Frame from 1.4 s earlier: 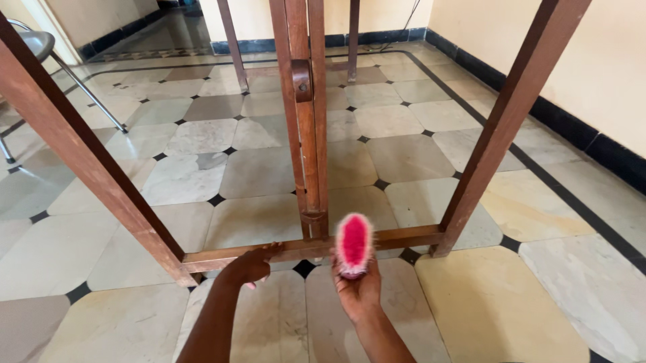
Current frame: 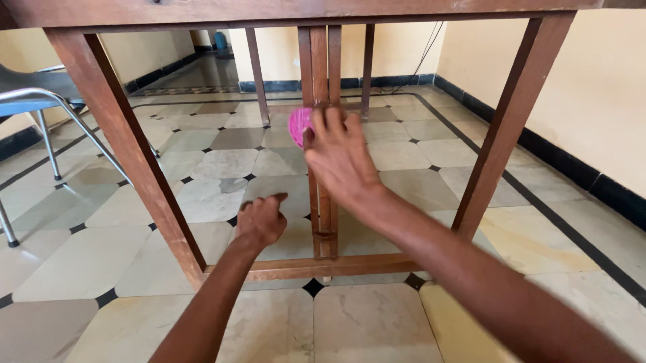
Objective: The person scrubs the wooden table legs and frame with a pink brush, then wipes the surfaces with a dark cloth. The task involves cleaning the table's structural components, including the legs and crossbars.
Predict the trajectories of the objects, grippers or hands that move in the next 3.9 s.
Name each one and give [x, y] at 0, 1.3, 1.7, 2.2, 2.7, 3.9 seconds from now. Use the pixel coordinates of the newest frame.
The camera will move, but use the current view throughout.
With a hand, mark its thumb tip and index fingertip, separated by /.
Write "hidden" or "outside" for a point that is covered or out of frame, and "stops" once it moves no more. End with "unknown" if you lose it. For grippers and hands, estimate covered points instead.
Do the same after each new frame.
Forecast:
pink scrub brush: [302, 127] [369, 193] [375, 187] [350, 103] [343, 114] [369, 128]
left hand: [274, 215]/[283, 194] [320, 133]/[315, 112] [311, 133]/[321, 112] [318, 134]/[282, 101] [315, 127]/[305, 124] [329, 125]/[304, 128]
right hand: [333, 160]/[327, 145] [374, 218]/[372, 189] [378, 210]/[379, 181] [355, 129]/[356, 100] [355, 132]/[361, 111] [373, 140]/[379, 120]

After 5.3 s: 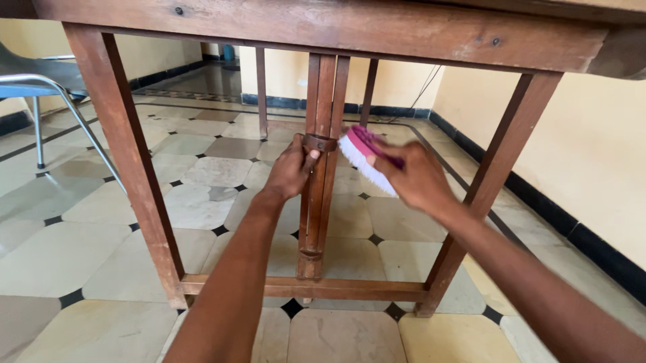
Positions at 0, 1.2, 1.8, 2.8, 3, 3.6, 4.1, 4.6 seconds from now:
pink scrub brush: [369, 157] [353, 157] [353, 217] [326, 192] [318, 222] [321, 248] [320, 263] [357, 283]
left hand: [320, 146]/[306, 142] [312, 143]/[305, 132] [312, 140]/[308, 141] [310, 140]/[309, 139] [302, 138]/[308, 140] [297, 144]/[302, 150] [299, 144]/[304, 153] [304, 215]/[299, 208]
right hand: [373, 165]/[375, 149] [359, 184]/[358, 158] [362, 239]/[355, 212] [348, 207]/[336, 186] [346, 228]/[318, 212] [349, 262]/[323, 242] [333, 282]/[324, 257] [362, 301]/[355, 276]

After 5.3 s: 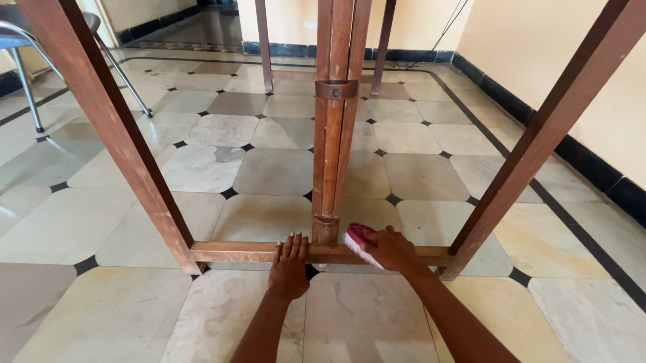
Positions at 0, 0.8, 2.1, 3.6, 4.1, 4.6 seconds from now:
pink scrub brush: [363, 244] [357, 242] hidden [284, 238] [256, 246] [213, 250]
left hand: [305, 274]/[303, 239] [307, 272]/[305, 237] [304, 222]/[307, 224] [298, 252]/[291, 231] [260, 268]/[264, 249] [231, 264]/[225, 252]
right hand: [361, 245]/[361, 236] [358, 247]/[357, 236] [381, 288]/[378, 240] [388, 289]/[380, 243] stops

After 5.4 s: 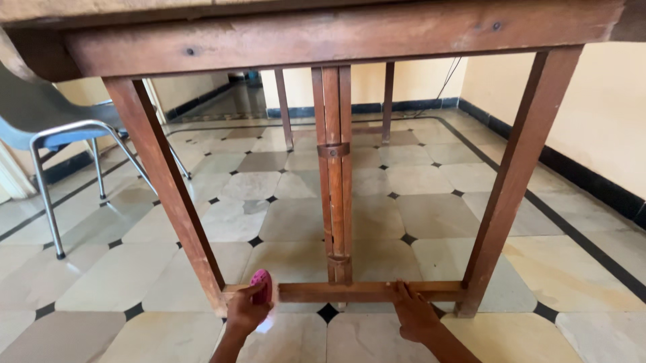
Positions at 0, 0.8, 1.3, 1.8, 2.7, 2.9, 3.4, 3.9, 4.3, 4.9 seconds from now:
pink scrub brush: [261, 288] [241, 180] [225, 309] hidden hidden hidden hidden hidden hidden hidden
dark grey cloth: hidden outside outside outside [301, 220] [331, 222] [304, 230] [357, 245] [410, 193] [414, 257]
left hand: [268, 300]/[263, 281] [205, 188]/[224, 175] [197, 267]/[219, 255] [206, 268]/[233, 257] [290, 250]/[296, 243] [282, 240]/[290, 234] [281, 204]/[308, 208] [291, 186]/[296, 191] [395, 163]/[406, 155] [506, 189]/[523, 139]
right hand: [406, 324]/[391, 284] outside outside [229, 9]/[239, 29] [254, 176]/[262, 180] [318, 168]/[324, 185] [325, 241]/[322, 213] [423, 164]/[407, 161] [380, 206]/[386, 181] [489, 156]/[435, 164]

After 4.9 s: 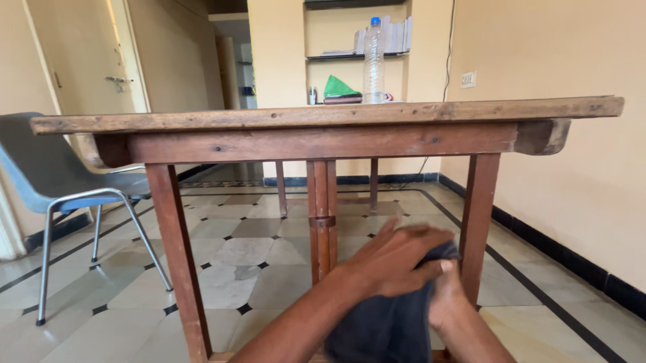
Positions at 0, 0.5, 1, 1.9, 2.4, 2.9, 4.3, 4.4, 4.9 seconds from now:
dark grey cloth: [389, 318] [508, 172] [513, 171] [527, 177] [566, 176] [537, 180] [478, 187] [480, 183] [482, 171]
left hand: [444, 264]/[452, 229] [430, 144]/[447, 97] [461, 122]/[452, 105] [464, 120]/[450, 115] [464, 118]/[449, 110] [457, 118]/[447, 109] [358, 127]/[350, 112] [357, 126]/[349, 113] [277, 171]/[305, 144]
right hand: [441, 235]/[404, 240] [440, 168]/[466, 139] [458, 177]/[460, 146] [529, 181]/[515, 147] [570, 171]/[580, 137] [552, 176]/[556, 128] [475, 178]/[483, 134] [494, 171]/[507, 136] [495, 147]/[504, 145]

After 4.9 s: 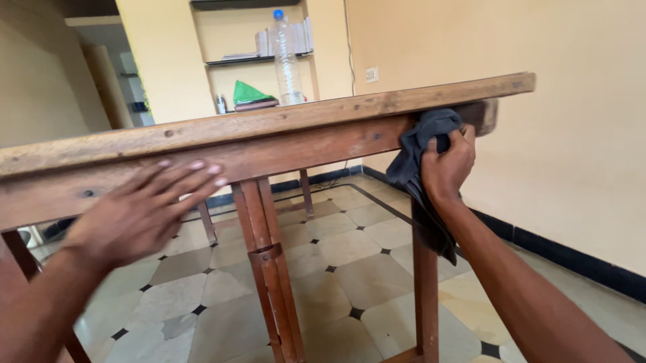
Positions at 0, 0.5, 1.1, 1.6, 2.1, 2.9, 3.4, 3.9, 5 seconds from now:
dark grey cloth: [424, 166] [337, 197] [440, 184] [319, 230] [405, 196] [138, 229] [232, 212] [219, 212] outside
left hand: [196, 211]/[229, 170] [180, 232]/[207, 170] [156, 232]/[203, 174] [183, 240]/[199, 179] [188, 247]/[193, 185] [210, 237]/[203, 181] [254, 228]/[276, 193] [236, 212]/[242, 177] [5, 273]/outside
right hand: [432, 140]/[440, 137] [319, 161]/[324, 164] [437, 146]/[441, 139] [340, 184]/[331, 171] [404, 151]/[409, 137] [214, 200]/[208, 176] [305, 102]/[308, 97] [304, 114]/[306, 116] [235, 158]/[241, 123]

